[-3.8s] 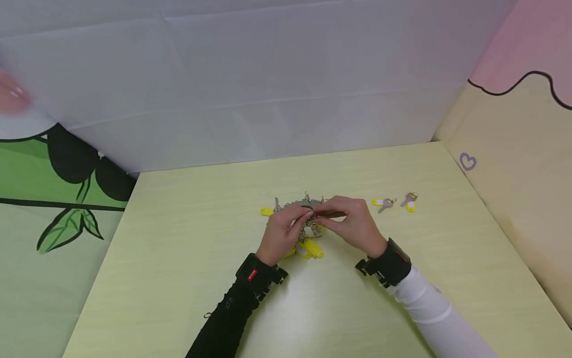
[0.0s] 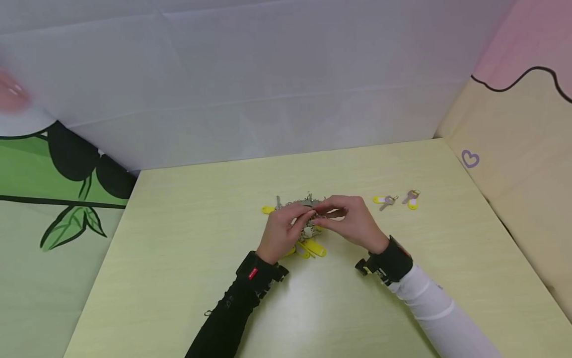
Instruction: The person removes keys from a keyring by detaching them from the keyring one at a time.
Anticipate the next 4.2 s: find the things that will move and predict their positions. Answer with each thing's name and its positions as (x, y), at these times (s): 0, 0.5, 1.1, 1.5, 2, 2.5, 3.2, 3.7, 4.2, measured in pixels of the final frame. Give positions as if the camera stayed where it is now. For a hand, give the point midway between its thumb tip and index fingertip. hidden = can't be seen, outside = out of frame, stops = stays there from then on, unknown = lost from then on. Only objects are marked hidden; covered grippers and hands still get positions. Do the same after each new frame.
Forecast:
key with yellow tag: (318, 225) (321, 224) (340, 196) (382, 178) (393, 190) stops
right hand: (306, 217) (308, 215) (331, 193) (371, 176) (381, 186) (379, 191) (331, 217) (306, 256) (308, 243)

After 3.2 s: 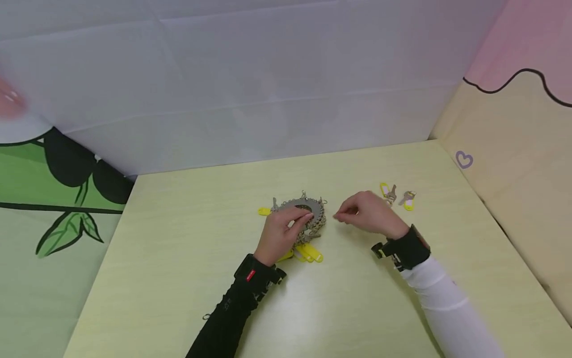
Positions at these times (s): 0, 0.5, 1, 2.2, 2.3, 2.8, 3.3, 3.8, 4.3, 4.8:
silver key with yellow tag: hidden (315, 250) (318, 245) (323, 221) (323, 225) (318, 230) (319, 223) (319, 227) (313, 229) (318, 230)
right hand: (328, 219) (304, 258) (305, 245) (309, 218) (306, 220) (305, 220) (308, 220) (306, 220) (307, 215) (306, 222)

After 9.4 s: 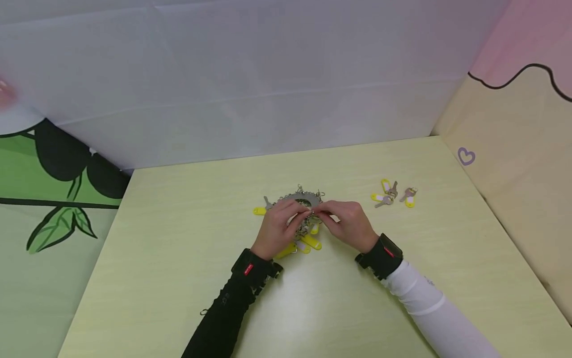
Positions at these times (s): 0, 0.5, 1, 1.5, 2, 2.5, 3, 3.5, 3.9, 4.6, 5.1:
silver key with yellow tag: (315, 226) (315, 225) (316, 227) (316, 226) (316, 225) (318, 228) (318, 228) (317, 227) (316, 226) (317, 226) (336, 192)
right hand: (307, 213) (308, 212) (307, 214) (305, 215) (303, 211) (302, 214) (303, 211) (302, 213) (302, 213) (304, 219) (332, 190)

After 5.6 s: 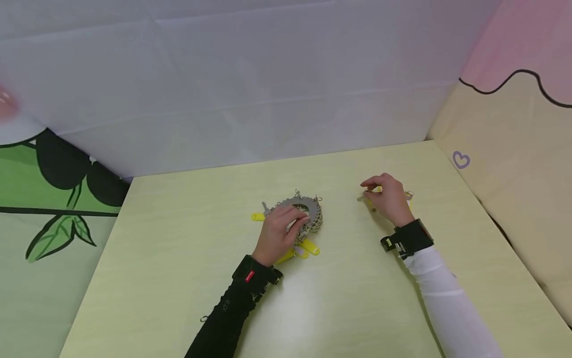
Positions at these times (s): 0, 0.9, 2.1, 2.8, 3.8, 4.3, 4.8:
large metal keyring disc with yellow-tagged keys: (296, 217) (295, 216) (293, 234) (289, 230) (285, 224) (291, 227) (292, 228)
left hand: (301, 220) (301, 221) (290, 253) (283, 232) (284, 229) (305, 238) (306, 237)
right hand: (355, 190) (351, 189) (318, 220) (321, 232) (308, 238) (309, 231) (310, 228)

